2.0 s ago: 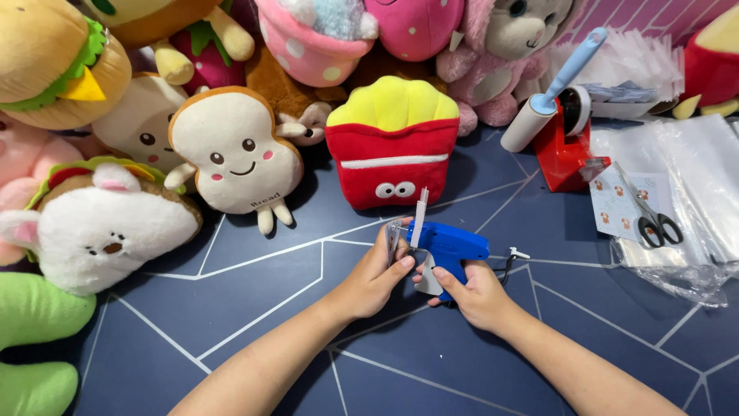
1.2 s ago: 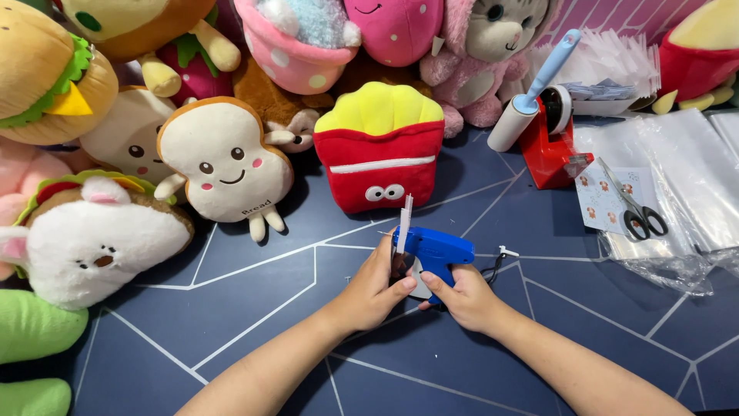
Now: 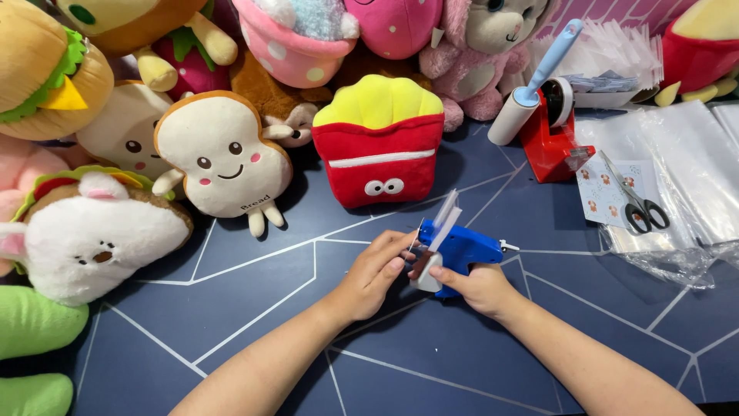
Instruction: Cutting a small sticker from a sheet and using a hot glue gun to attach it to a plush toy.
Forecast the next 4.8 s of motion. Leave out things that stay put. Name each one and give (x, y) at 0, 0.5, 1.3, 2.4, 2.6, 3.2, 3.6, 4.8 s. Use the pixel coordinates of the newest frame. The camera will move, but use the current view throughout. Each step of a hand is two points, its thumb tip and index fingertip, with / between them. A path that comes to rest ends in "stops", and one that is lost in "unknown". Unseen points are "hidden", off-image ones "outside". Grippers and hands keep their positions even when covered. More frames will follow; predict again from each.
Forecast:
blue tagging gun: (460, 248) (472, 230) (500, 216) (500, 213) (515, 208) (519, 206) (524, 205) (527, 209)
red and yellow french fries plush with eyes: (379, 143) (379, 143) (379, 143) (391, 160) (397, 165) (397, 190) (397, 190) (405, 202)
small paper tag: (412, 246) (428, 223) (459, 198) (459, 198) (472, 194) (468, 203) (473, 201) (486, 207)
left hand: (400, 259)/(420, 230) (422, 277)/(426, 243) (381, 233)/(366, 201) (375, 205)/(341, 151) (383, 206)/(355, 166) (358, 197)/(348, 162) (359, 195)/(349, 162) (379, 213)/(358, 176)
right hand: (418, 275)/(416, 249) (445, 246)/(450, 223) (464, 216)/(465, 209) (467, 218)/(464, 211) (484, 207)/(474, 201) (489, 211)/(492, 203) (489, 208)/(493, 205) (486, 213)/(487, 206)

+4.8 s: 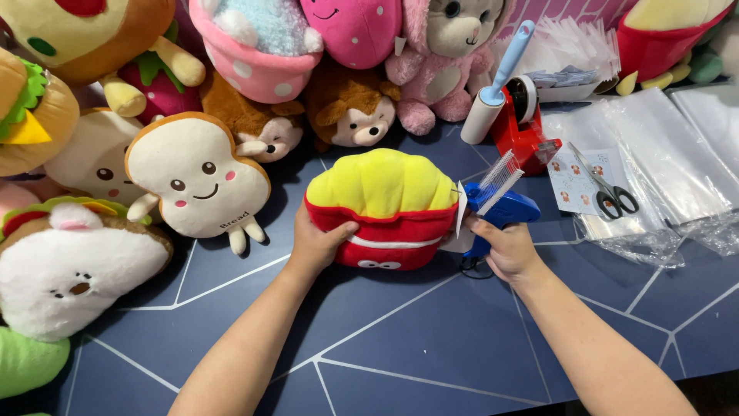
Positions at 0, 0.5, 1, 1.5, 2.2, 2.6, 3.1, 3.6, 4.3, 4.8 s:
blue tagging gun: (500, 208) (499, 205) (507, 203) (501, 202) (501, 206) (505, 201) (504, 204) (508, 206) (497, 224) (489, 231)
small paper tag: (461, 209) (458, 206) (461, 201) (456, 203) (454, 206) (457, 201) (458, 204) (464, 207) (455, 237) (446, 242)
left hand: (359, 223)/(335, 187) (353, 212)/(335, 182) (345, 210)/(330, 181) (346, 208)/(331, 180) (350, 213)/(331, 182) (348, 212)/(330, 182) (349, 214)/(330, 183) (362, 227)/(340, 193) (356, 220)/(321, 168) (375, 234)/(350, 187)
right hand: (462, 215)/(462, 208) (463, 212)/(462, 204) (475, 207)/(476, 193) (469, 207)/(470, 195) (468, 212)/(468, 199) (470, 210)/(474, 193) (469, 214)/(474, 197) (470, 213)/(471, 197) (458, 237)/(457, 232) (447, 242)/(447, 241)

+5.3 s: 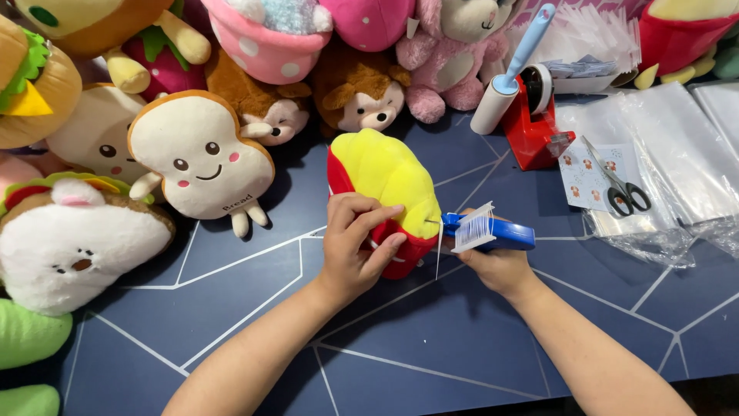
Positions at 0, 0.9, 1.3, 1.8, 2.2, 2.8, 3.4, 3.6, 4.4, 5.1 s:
blue tagging gun: (491, 233) (482, 252) (480, 247) (480, 248) (477, 250) (471, 248) (463, 245) (458, 246) (465, 248) (469, 242)
red and yellow french fries plush with eyes: (383, 201) (383, 201) (377, 197) (378, 197) (379, 197) (375, 193) (369, 184) stops
small paper tag: (440, 248) (428, 261) (424, 255) (422, 255) (422, 254) (419, 252) (412, 249) (411, 250) (418, 248) (424, 245)
left hand: (402, 236)/(399, 210) (416, 235)/(406, 232) (401, 224)/(395, 225) (404, 228)/(398, 228) (406, 231)/(400, 231) (408, 230)/(401, 229) (406, 225)/(399, 226) (406, 228)/(399, 233) (410, 228)/(405, 218) (411, 235)/(414, 227)
right hand: (449, 244)/(449, 238) (439, 256)/(443, 248) (441, 251)/(443, 243) (440, 251)/(443, 243) (438, 249)/(440, 243) (437, 249)/(439, 245) (432, 254)/(428, 244) (432, 255)/(422, 239) (429, 261)/(413, 256) (425, 257)/(413, 247)

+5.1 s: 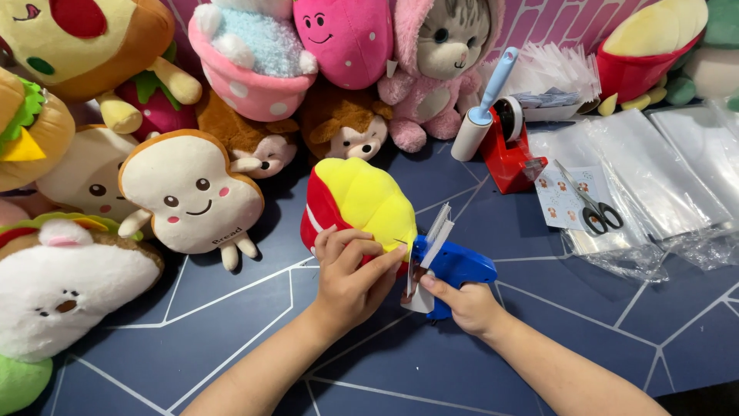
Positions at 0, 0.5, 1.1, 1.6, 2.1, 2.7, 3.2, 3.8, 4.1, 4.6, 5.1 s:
blue tagging gun: (453, 267) (461, 253) (464, 247) (470, 244) (470, 244) (469, 245) (477, 241) (473, 242) (473, 243) (477, 236) (476, 226)
red and yellow french fries plush with eyes: (359, 215) (364, 225) (358, 224) (357, 219) (359, 220) (360, 222) (367, 227) (367, 227) (365, 230) (372, 224) (369, 219)
small paper tag: (410, 272) (420, 254) (424, 255) (433, 239) (432, 239) (432, 240) (444, 247) (438, 248) (437, 249) (444, 239) (441, 228)
left hand: (397, 262)/(399, 255) (297, 197)/(297, 177) (306, 215)/(310, 188) (338, 243)/(297, 193) (336, 243)/(298, 199) (288, 220)/(321, 200) (315, 225)/(330, 198) (318, 223)/(328, 190) (335, 231)/(329, 195) (332, 216)/(331, 199) (326, 208)/(325, 195)
right hand: (412, 283)/(400, 274) (427, 264)/(417, 268) (438, 258)/(433, 257) (440, 248)/(429, 260) (440, 249)/(426, 256) (438, 254)/(427, 255) (443, 245)/(446, 263) (439, 247)/(442, 270) (438, 248)/(440, 270) (445, 247)/(438, 256) (450, 236)/(443, 221)

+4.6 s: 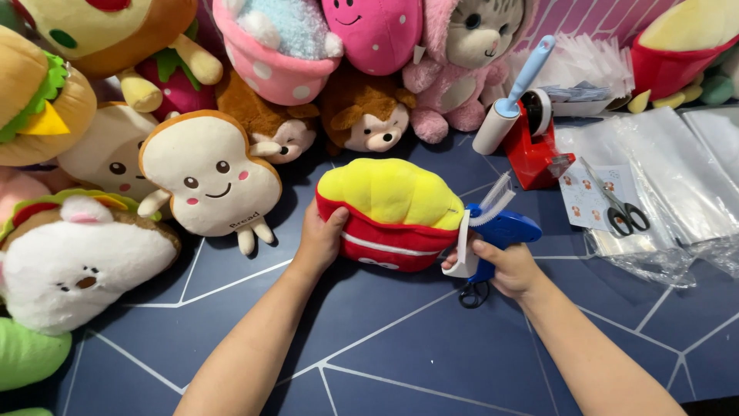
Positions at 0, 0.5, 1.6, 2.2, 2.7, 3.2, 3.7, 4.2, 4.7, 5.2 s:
blue tagging gun: (500, 231) (497, 221) (512, 207) (499, 198) (488, 188) (488, 187) (485, 169) stops
red and yellow french fries plush with eyes: (389, 215) (387, 210) (359, 186) (347, 183) (351, 180) (350, 181) (353, 179) (347, 174) (353, 168) (350, 163)
small paper tag: (464, 233) (461, 222) (429, 150) (413, 134) (418, 138) (417, 140) (419, 137) (413, 134) (427, 145) (421, 144)
left hand: (349, 205)/(348, 187) (344, 197)/(343, 183) (311, 178)/(314, 176) (314, 187)/(298, 172) (336, 196)/(302, 176) (334, 198)/(300, 178) (349, 207)/(299, 170) (344, 199)/(294, 166) (346, 202)/(288, 159) (346, 203)/(292, 149)
right hand: (466, 241)/(457, 250) (469, 230)/(462, 215) (495, 203)/(477, 207) (481, 223)/(478, 202) (490, 209)/(508, 179) (488, 210)/(499, 188) (460, 240)/(470, 212) (462, 226)/(472, 203) (461, 216)/(465, 197) (449, 197)/(445, 191)

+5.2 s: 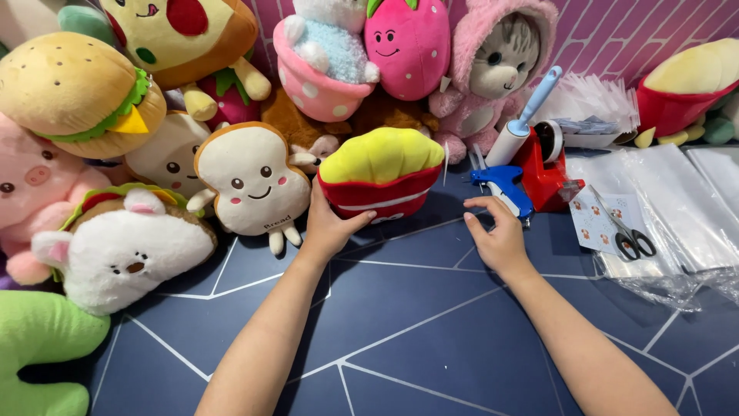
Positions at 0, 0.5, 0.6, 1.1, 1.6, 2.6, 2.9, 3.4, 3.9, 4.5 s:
red and yellow french fries plush with eyes: (380, 174) (374, 161) stops
small paper tag: (446, 162) (437, 142) (438, 145) (438, 137) stops
black-handled scissors: (622, 229) (622, 229) (622, 229) (622, 229) (619, 232) (618, 190) (616, 188) (609, 191) (594, 186) (594, 186)
light blue sticker sheet: (606, 222) (606, 222) (606, 222) (606, 222) (606, 222) (604, 193) (604, 188) (626, 181) stops
left hand: (374, 211)/(328, 160) (361, 193)/(307, 156) (362, 206)/(313, 158) (358, 205)/(315, 157) (362, 206)/(319, 161) stops
right hand: (468, 212)/(465, 206) (447, 232)/(448, 229) (447, 233)/(448, 231) (500, 207)/(499, 209) (607, 253)/(620, 232) (578, 211)/(598, 207) (571, 209)/(600, 202) (604, 216)/(611, 200) (610, 205)/(614, 197) (662, 268)/(670, 261)

